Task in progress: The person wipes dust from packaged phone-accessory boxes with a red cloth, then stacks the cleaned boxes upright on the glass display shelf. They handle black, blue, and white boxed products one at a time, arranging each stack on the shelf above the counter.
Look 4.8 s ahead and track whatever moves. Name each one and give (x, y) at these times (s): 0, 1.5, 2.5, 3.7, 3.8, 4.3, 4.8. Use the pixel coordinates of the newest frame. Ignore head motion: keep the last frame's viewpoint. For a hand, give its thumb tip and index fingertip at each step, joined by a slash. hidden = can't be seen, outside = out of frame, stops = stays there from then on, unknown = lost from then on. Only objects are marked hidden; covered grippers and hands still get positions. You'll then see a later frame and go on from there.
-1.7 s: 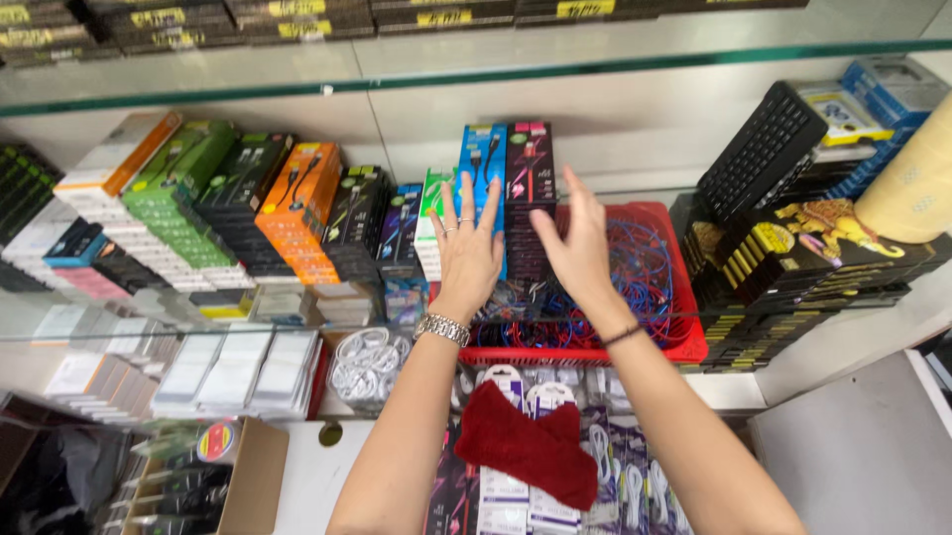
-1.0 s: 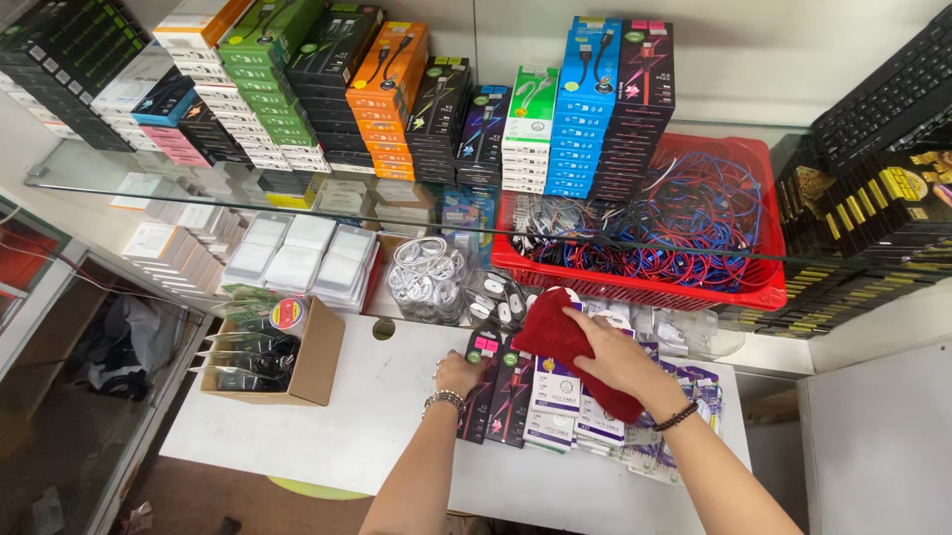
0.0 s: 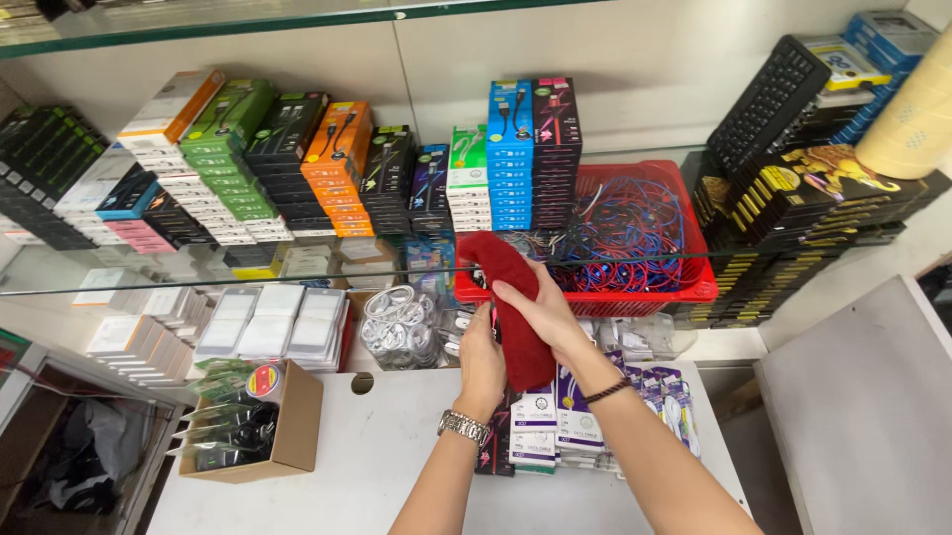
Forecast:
red cloth: (513, 309) (534, 324) (550, 402) (528, 402) (528, 402) (542, 407) (551, 381)
black and pink cable box: (494, 324) (508, 293) (475, 293) (549, 114) (548, 113) (554, 100) (554, 100)
left hand: (496, 324)/(492, 298) (502, 274)/(503, 262) (449, 271)/(454, 263) (513, 201)/(522, 144) (515, 200)/(528, 142) (459, 299)/(448, 286) (511, 400)/(484, 407)
right hand: (509, 282)/(516, 264) (530, 275)/(520, 271) (524, 369)/(527, 328) (533, 172)/(543, 134) (533, 166)/(543, 128) (523, 418)/(512, 349) (549, 379)/(541, 344)

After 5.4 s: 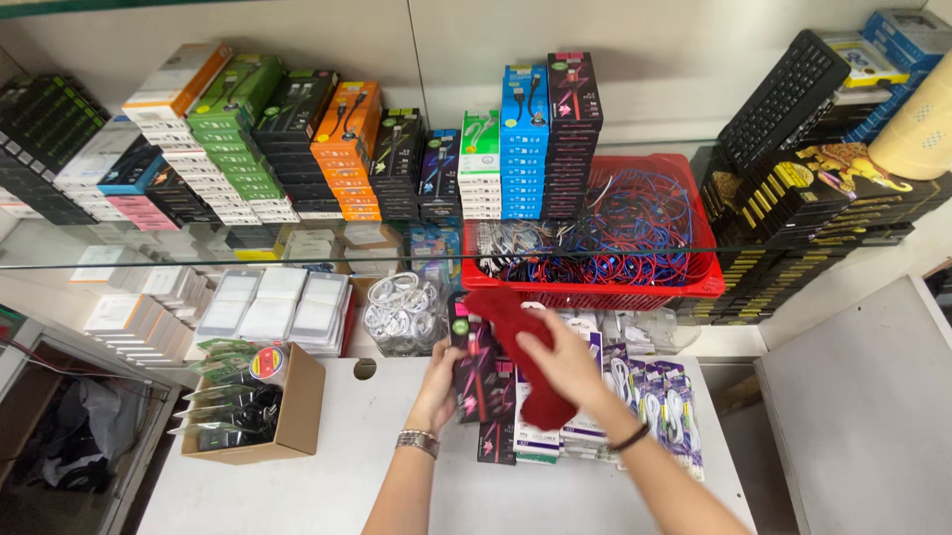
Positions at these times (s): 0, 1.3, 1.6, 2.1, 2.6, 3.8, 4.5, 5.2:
red cloth: (528, 354) (527, 340) (526, 294) (542, 347) (527, 342) (539, 394) (548, 391) (491, 349)
black and pink cable box: (473, 360) (451, 250) (514, 322) (478, 269) (453, 283) (555, 97) (570, 78) (570, 78)
black and pink cable box: (498, 422) (498, 422) (498, 422) (498, 422) (498, 422) hidden (487, 441) (473, 351)
left hand: (466, 345)/(466, 334) (481, 249)/(410, 234) (483, 266)/(515, 253) (458, 238)/(447, 234) (414, 255)/(431, 253) (535, 142)/(533, 115) (488, 376)/(471, 384) (445, 315)/(471, 308)
right hand: (517, 341)/(525, 312) (517, 343)/(523, 314) (511, 286)/(530, 244) (512, 298)/(510, 287) (517, 368)/(528, 331) (550, 151)/(564, 105) (537, 408)/(523, 358) (498, 352)/(507, 307)

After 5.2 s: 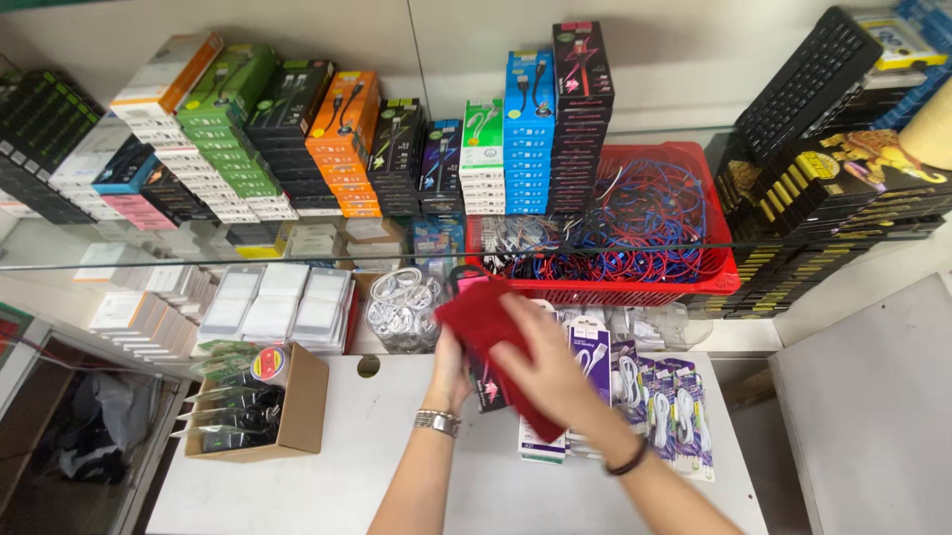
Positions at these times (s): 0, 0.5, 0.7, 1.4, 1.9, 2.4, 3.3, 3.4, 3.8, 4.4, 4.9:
red cloth: (497, 345) (548, 296) (579, 295) (533, 323) (563, 331) (549, 381) (568, 376) (568, 376) (568, 376) (570, 374) (516, 332)
black and pink cable box: (479, 345) (531, 300) (551, 292) (468, 284) (514, 283) (503, 277) (593, 49) (593, 49) (598, 37) stops
white and purple cable box: (538, 425) (538, 425) (538, 425) (538, 425) (538, 425) (538, 425) (538, 425) (538, 425) (538, 425) (530, 371) (534, 329)
left hand: (450, 308)/(477, 300) (532, 305)/(521, 272) (549, 306)/(541, 288) (447, 273)/(451, 267) (500, 249)/(476, 240) (477, 246)/(462, 237) (534, 109)/(517, 88) (533, 103)/(518, 86) (523, 94)/(499, 77) (510, 326)/(499, 329) (502, 325)/(514, 312)
right hand: (504, 347)/(513, 301) (557, 266)/(557, 239) (568, 252)/(560, 236) (524, 295)/(539, 265) (524, 305)/(516, 295) (533, 327)/(533, 309) (549, 134)/(581, 81) (549, 128)/(578, 80) (564, 119)/(598, 69) (564, 366)/(560, 340) (517, 371)/(528, 328)

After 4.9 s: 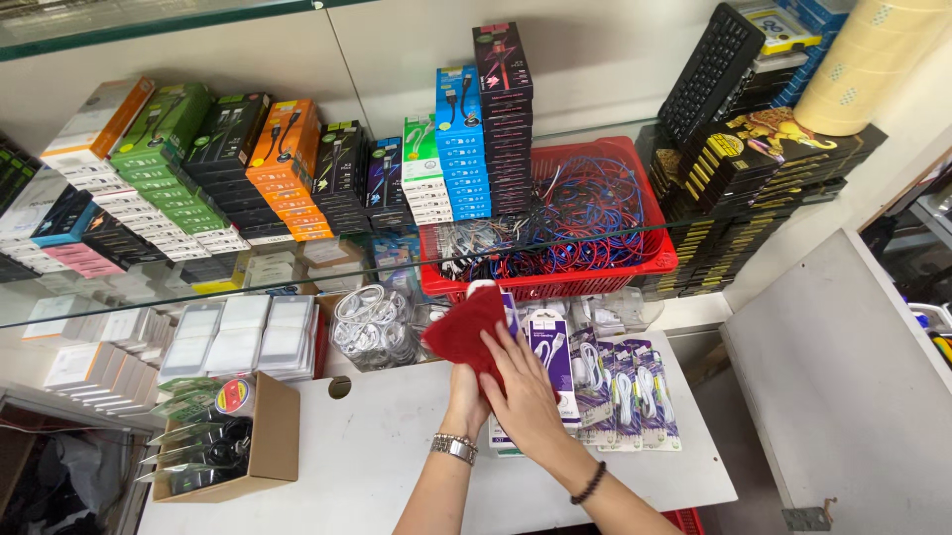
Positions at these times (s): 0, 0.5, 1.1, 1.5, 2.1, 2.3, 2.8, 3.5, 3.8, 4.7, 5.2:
red cloth: (470, 333) (547, 304) (516, 356) (480, 319) (450, 326) (476, 364) (497, 369) (509, 398) stops
white and purple cable box: (495, 330) (516, 324) (455, 301) (461, 298) (417, 298) (407, 327) (409, 303) (564, 224) (531, 186) (523, 175) (533, 157)
left hand: (468, 330)/(480, 316) (520, 340)/(510, 316) (446, 285)/(453, 278) (451, 301)/(474, 282) (420, 303)/(454, 290) (394, 297)/(413, 291) (382, 296)/(396, 299) (517, 253)/(507, 240) (518, 265)/(510, 243) (532, 264)/(502, 237) (452, 288)/(453, 276)
right hand: (485, 373)/(491, 330) (547, 278)/(556, 261) (502, 334)/(500, 320) (478, 344)/(479, 303) (442, 325)/(446, 290) (470, 353)/(468, 324) (478, 352)/(485, 323) (566, 263)/(577, 233) (533, 257)/(535, 224) (534, 227)/(541, 203) (518, 241)/(527, 206)

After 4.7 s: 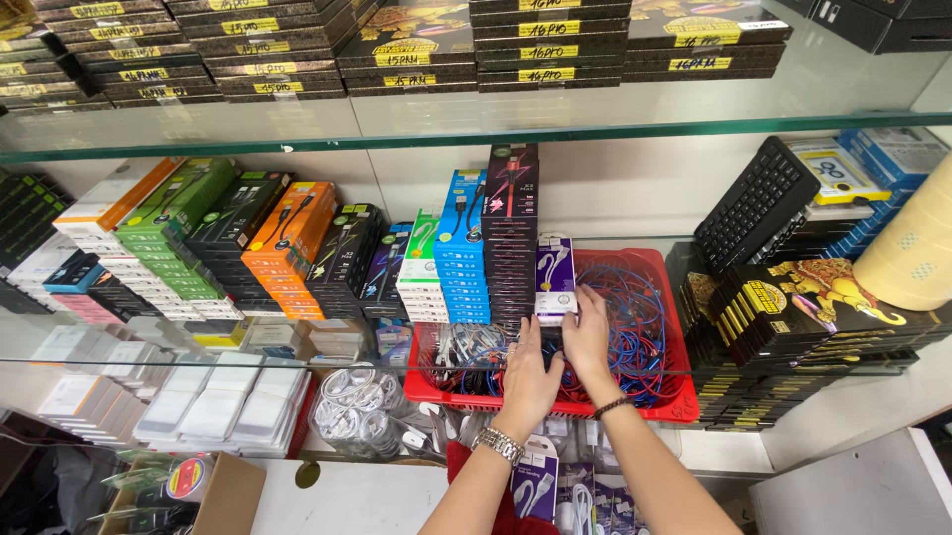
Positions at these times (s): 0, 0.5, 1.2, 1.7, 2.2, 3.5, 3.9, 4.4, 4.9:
red cloth: (498, 508) (498, 508) (563, 457) (498, 417) (488, 396) (464, 430) (514, 431) (499, 498) (508, 524)
white and purple cable box: hidden hidden (505, 485) (508, 476) (483, 426) (423, 384) (477, 429) (443, 406) (602, 352)
left hand: (558, 353)/(530, 319) (470, 366)/(473, 353) (519, 451)/(495, 429) (485, 397)/(503, 394) (506, 423)/(501, 391) (446, 350)/(473, 344) (481, 362)/(484, 347) (416, 355)/(421, 350) (542, 342)/(524, 314)
right hand: (566, 312)/(577, 288) (546, 329)/(561, 294) (577, 423)/(575, 390) (496, 418)/(503, 376) (497, 369)/(519, 327) (469, 410)/(481, 371) (510, 371)/(511, 340) (506, 470)/(518, 424) (606, 388)/(628, 349)

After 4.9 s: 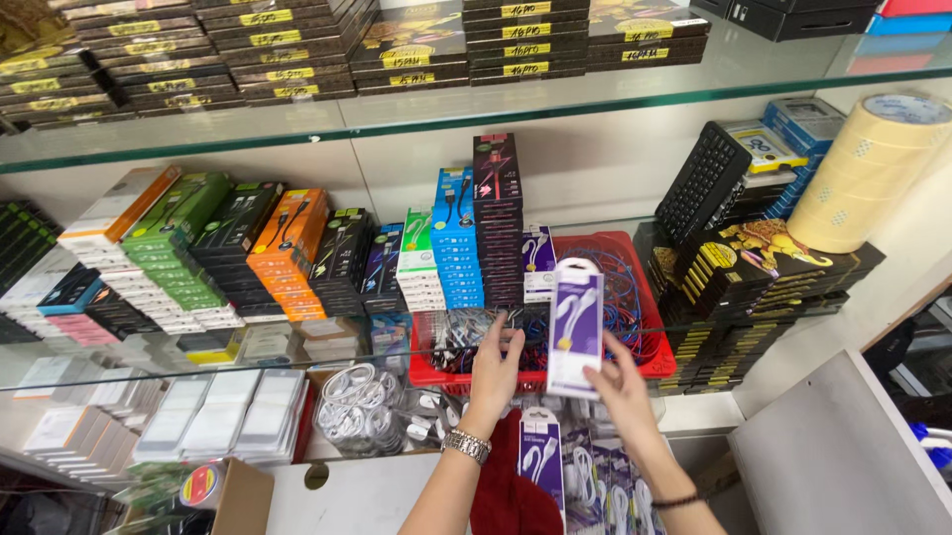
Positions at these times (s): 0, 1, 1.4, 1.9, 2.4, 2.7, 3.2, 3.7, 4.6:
red cloth: (509, 487) (509, 487) (505, 463) (517, 452) (540, 349) (497, 353) (489, 411) (497, 402) (496, 420)
white and purple cable box: (574, 327) (537, 256) stops
white and purple cable box: (491, 515) (491, 515) (491, 515) (463, 464) (441, 467) (409, 441) (368, 406) (379, 417) (420, 401)
left hand: (520, 336)/(501, 312) (450, 366)/(454, 354) (462, 416)/(455, 412) (473, 416)/(473, 408) (500, 408)/(496, 396) (490, 400)/(484, 387) (406, 339)/(410, 328) (401, 341)/(418, 332) (425, 339)/(416, 330)
right hand: (583, 372)/(600, 334) (473, 494)/(476, 431) (525, 430)/(525, 412) (519, 440)/(536, 394) (548, 325)/(555, 314) (504, 349)/(516, 328) (487, 405)/(497, 371) (488, 394)/(505, 354) (483, 414)/(492, 371)

